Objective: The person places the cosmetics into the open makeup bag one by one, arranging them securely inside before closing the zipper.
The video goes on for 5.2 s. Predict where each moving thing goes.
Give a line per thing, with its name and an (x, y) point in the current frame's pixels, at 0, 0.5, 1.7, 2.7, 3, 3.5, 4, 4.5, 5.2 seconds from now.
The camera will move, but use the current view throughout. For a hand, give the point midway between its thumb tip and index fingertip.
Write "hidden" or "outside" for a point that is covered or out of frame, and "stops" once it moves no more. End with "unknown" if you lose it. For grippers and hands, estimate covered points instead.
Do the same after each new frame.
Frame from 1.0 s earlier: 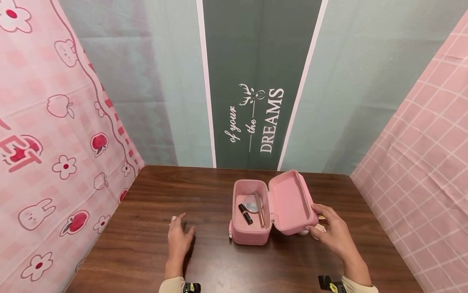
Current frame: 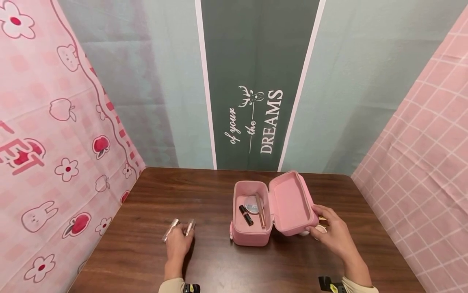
clear lip gloss tube: (189, 229) (189, 222) (215, 201) (231, 192) (232, 191) (236, 189) (237, 189) (253, 202) (253, 202)
left hand: (192, 231) (193, 225) (220, 204) (236, 195) (238, 195) (242, 193) (242, 191) (241, 190) (246, 197)

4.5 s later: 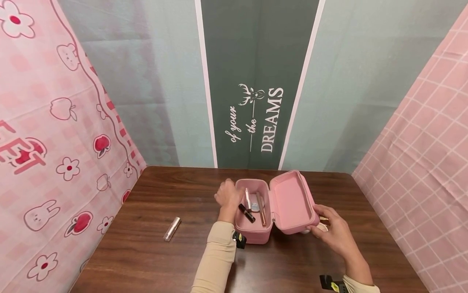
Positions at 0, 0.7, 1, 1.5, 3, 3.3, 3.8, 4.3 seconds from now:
left hand: (242, 188) (247, 195) (246, 199) (241, 204) (211, 215) (205, 219) (195, 223) (187, 224)

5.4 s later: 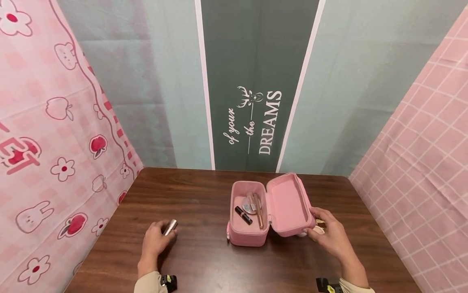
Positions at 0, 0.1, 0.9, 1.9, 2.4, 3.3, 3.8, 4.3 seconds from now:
silver-pink lipstick tube: (170, 229) (170, 229) (171, 228) (175, 223) (184, 217) (202, 204) (210, 199) (217, 194)
left hand: (174, 229) (173, 230) (173, 230) (177, 227) (188, 220) (206, 207) (215, 201) (222, 196)

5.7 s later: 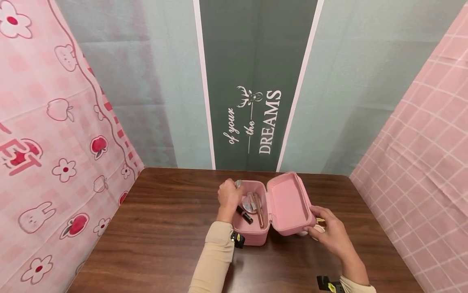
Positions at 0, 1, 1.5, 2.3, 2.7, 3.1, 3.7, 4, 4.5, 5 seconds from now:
pink makeup bag: (266, 212) (266, 212) (266, 212) (268, 212) (268, 211) (262, 208) (252, 207) stops
silver-pink lipstick tube: (238, 186) hidden hidden (239, 203) (239, 203) hidden hidden hidden hidden hidden
left hand: (243, 189) (246, 189) (246, 186) (238, 190) (236, 192) (229, 201) (225, 221) (225, 221) (224, 210) (226, 204)
right hand: (315, 221) (314, 221) (312, 223) (313, 229) (317, 220) (313, 200) (294, 183) (294, 184) (288, 210) (280, 225)

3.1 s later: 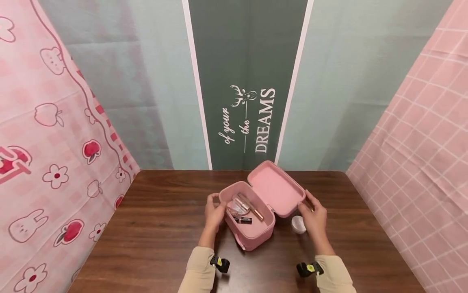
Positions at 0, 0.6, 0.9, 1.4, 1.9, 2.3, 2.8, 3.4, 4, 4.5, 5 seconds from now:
pink makeup bag: (259, 208) (249, 207) (248, 207) (249, 207) (249, 208) (248, 208) (244, 206) stops
left hand: (226, 202) (221, 222) (222, 222) (220, 210) (222, 205) (221, 205) (220, 216) (228, 230) (216, 211) (207, 183) (206, 184)
right hand: (309, 199) (290, 181) (290, 183) (284, 209) (277, 225) (278, 225) (279, 212) (276, 199) (279, 206) (275, 220) (272, 222)

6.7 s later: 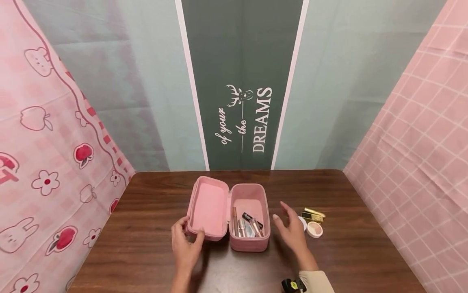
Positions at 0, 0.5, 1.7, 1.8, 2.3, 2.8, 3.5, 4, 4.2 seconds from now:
round white-lidded jar: (301, 224) (301, 224) (297, 223) (298, 222) (296, 222) (292, 218) (273, 201) (254, 192) (249, 191)
right hand: (284, 211) (311, 220) (303, 223) (304, 223) (301, 224) (297, 219) (278, 203) (258, 196) (253, 194)

